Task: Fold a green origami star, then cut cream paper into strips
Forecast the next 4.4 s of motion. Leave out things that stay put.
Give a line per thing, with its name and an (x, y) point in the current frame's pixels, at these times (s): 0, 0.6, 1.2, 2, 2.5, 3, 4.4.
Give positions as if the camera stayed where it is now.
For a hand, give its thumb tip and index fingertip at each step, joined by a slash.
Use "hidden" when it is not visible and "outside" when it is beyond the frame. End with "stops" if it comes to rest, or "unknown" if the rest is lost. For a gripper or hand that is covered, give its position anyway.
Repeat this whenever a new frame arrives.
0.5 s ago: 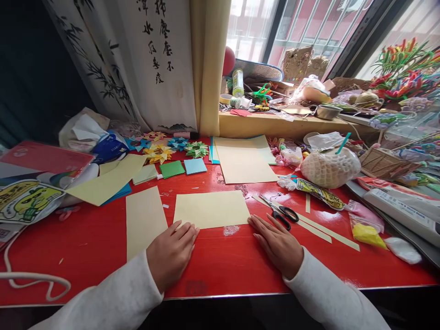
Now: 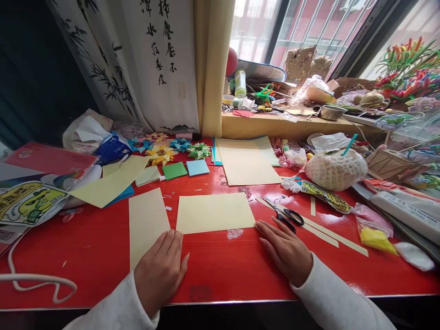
cream paper sheet: (214, 212) (219, 223) (221, 232) (211, 241) (219, 247) (239, 234) (214, 245)
cream paper sheet: (148, 225) (147, 227) (152, 258) (235, 241) (225, 241) (208, 237) (211, 242)
left hand: (185, 252)/(184, 235) (184, 254)/(178, 235) (144, 323)/(153, 291) (183, 209)/(188, 212) (194, 204)/(188, 205) (190, 193)/(189, 191) (189, 193)/(191, 186)
right hand: (264, 239)/(255, 224) (277, 266)/(262, 250) outside/(222, 272) (260, 253)/(260, 233) (248, 255)/(247, 235) (236, 203)/(238, 183) (219, 202)/(218, 197)

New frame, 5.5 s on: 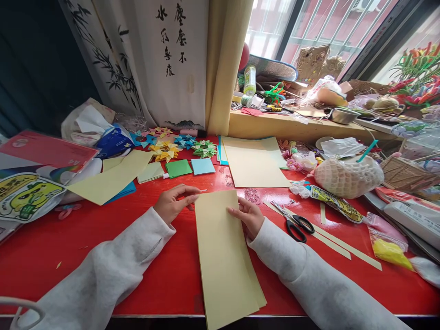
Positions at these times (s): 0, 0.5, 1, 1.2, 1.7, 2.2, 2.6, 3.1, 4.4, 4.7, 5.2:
cream paper sheet: (228, 252) (229, 252) (229, 252) (228, 251) (227, 235) (221, 209) (225, 201) (212, 193) (210, 188) stops
cream paper sheet: (225, 253) (225, 253) (225, 253) (224, 252) (223, 235) (220, 209) (222, 201) (210, 193) (208, 188) stops
black-handled scissors: (293, 222) (293, 222) (293, 222) (293, 222) (293, 222) (293, 222) (293, 222) (291, 221) (275, 216) (271, 214) (270, 220)
left hand: (200, 195)/(201, 193) (199, 196)/(200, 193) (199, 196)/(200, 193) (199, 196)/(199, 193) (209, 210)/(207, 207) (209, 211)/(209, 208) (215, 220)/(218, 212) (209, 210)/(209, 209) (207, 205)/(207, 204) stops
right hand: (230, 208)/(226, 199) (231, 206)/(226, 199) (231, 206)/(226, 200) (230, 206)/(225, 199) (235, 201)/(231, 195) (231, 204)/(226, 202) (236, 201)/(228, 198) (309, 231)/(307, 228) (271, 208)/(270, 201) (269, 207)/(264, 203) (280, 228)/(277, 219)

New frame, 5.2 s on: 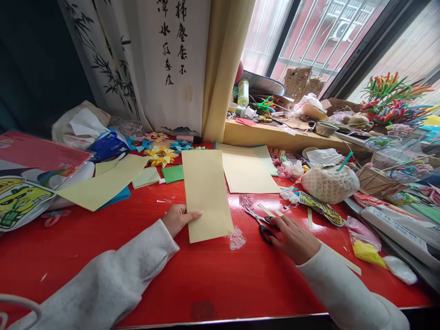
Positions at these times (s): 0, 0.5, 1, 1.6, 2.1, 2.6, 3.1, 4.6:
cream paper sheet: (208, 194) (195, 181) (175, 172) (176, 169) (181, 170) (182, 169) (180, 168) (183, 171)
cream paper sheet: (206, 194) (193, 181) (173, 172) (174, 169) (179, 170) (180, 169) (178, 168) (181, 171)
black-handled scissors: (263, 225) (257, 208) (232, 204) (226, 221) stops
left hand: (205, 212)/(205, 211) (195, 200)/(195, 200) (183, 191)/(180, 191) (183, 190)/(181, 191) (188, 192)/(185, 192) (190, 193)/(187, 192) (188, 192)/(186, 192) (190, 193)/(188, 196)
right hand: (273, 233)/(270, 224) (258, 223)/(253, 200) (231, 213)/(224, 202) (228, 232)/(214, 220) (226, 231)/(213, 220) (226, 230)/(214, 221) (224, 229)/(216, 223) (220, 228)/(215, 224)

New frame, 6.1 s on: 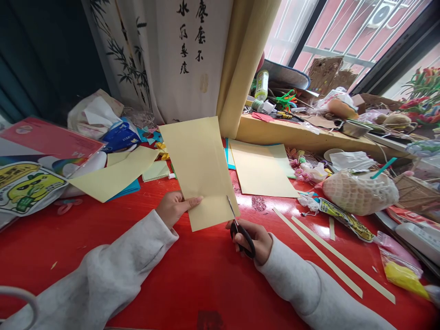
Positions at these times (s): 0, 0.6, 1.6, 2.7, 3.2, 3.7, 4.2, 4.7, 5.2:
cream paper sheet: (203, 172) (208, 177) (209, 180) (215, 189) (215, 188) (218, 192) (219, 195) (219, 195) (223, 201)
cream paper sheet: (201, 172) (206, 177) (207, 180) (213, 189) (213, 188) (216, 192) (217, 195) (217, 195) (221, 201)
black-handled scissors: (238, 228) (239, 227) (239, 226) (243, 223) (241, 222) (243, 221) (244, 221) (242, 220) (246, 219)
left hand: (205, 198)/(205, 196) (208, 201)/(207, 200) (209, 204)/(210, 202) (213, 211)/(216, 207) (213, 210)/(215, 208) (214, 214)/(216, 213) (219, 217)/(219, 216) (218, 217)/(219, 217) (220, 222)/(222, 221)
right hand: (232, 235)/(227, 230) (235, 231)/(236, 238) (234, 230)/(236, 237) (238, 227)/(233, 231) (236, 226)/(236, 233) (238, 225)/(237, 232) (238, 223)/(233, 230) (237, 225)/(232, 230) (240, 220)/(237, 229)

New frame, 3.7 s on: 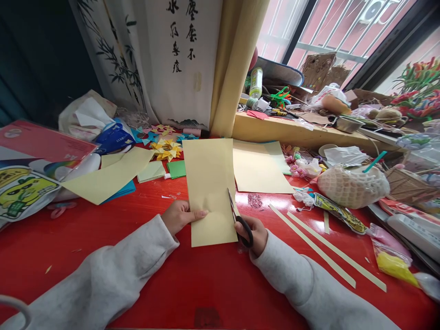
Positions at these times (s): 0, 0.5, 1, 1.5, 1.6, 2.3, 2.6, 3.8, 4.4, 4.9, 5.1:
cream paper sheet: (213, 191) (214, 193) (213, 193) (217, 199) (217, 199) (219, 201) (221, 205) (212, 195) (230, 220) (228, 232) (221, 238)
cream paper sheet: (211, 191) (212, 193) (211, 193) (215, 199) (215, 199) (217, 201) (219, 205) (210, 195) (226, 221) (224, 233) (216, 238)
black-handled scissors: (238, 218) (238, 218) (237, 217) (240, 216) (240, 216) (240, 215) (242, 214) (247, 216) (281, 205) (265, 207) (256, 209)
left hand: (209, 213)/(212, 211) (213, 215)/(214, 214) (213, 215)/(214, 215) (215, 220)/(218, 219) (215, 221)/(217, 219) (215, 222)/(219, 220) (217, 227)/(221, 222) (210, 215)/(211, 214) (221, 237)/(227, 232) (225, 245)/(231, 232) (223, 231)/(227, 222)
right hand: (232, 222)/(232, 230) (232, 220)/(229, 227) (232, 222)/(228, 227) (235, 217)/(233, 226) (235, 217)/(233, 227) (233, 218)/(231, 226) (236, 214)/(235, 225) (249, 213)/(227, 219) (263, 207)/(265, 195) (246, 215)/(243, 198) (239, 218)/(235, 202)

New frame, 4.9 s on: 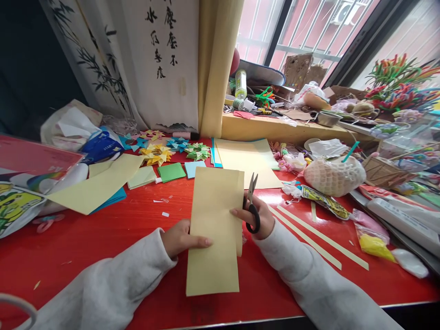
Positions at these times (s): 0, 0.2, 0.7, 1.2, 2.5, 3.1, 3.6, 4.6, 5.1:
cream paper sheet: (217, 229) (211, 235) (195, 207) (194, 209) (207, 227) (207, 228) (208, 229) (212, 237) (216, 244)
cream paper sheet: (214, 230) (206, 236) (192, 208) (191, 210) (206, 227) (206, 228) (207, 229) (211, 237) (215, 244)
black-handled scissors: (251, 202) (243, 205) (239, 225) (231, 225) (232, 220) (230, 221) (229, 220) (231, 217) (235, 214)
left hand: (214, 241)/(221, 229) (212, 229)/(218, 220) (197, 206)/(197, 203) (197, 206)/(199, 203) (213, 222)/(215, 216) (212, 221)/(215, 217) (213, 223)/(216, 218) (217, 229)/(220, 219) (219, 233)/(224, 225)
right hand: (233, 211)/(231, 195) (227, 215)/(224, 200) (228, 233)/(223, 232) (222, 231)/(221, 237) (219, 225)/(218, 229) (217, 225)/(215, 227) (217, 224)/(214, 226) (220, 220)/(214, 222) (222, 215)/(218, 221)

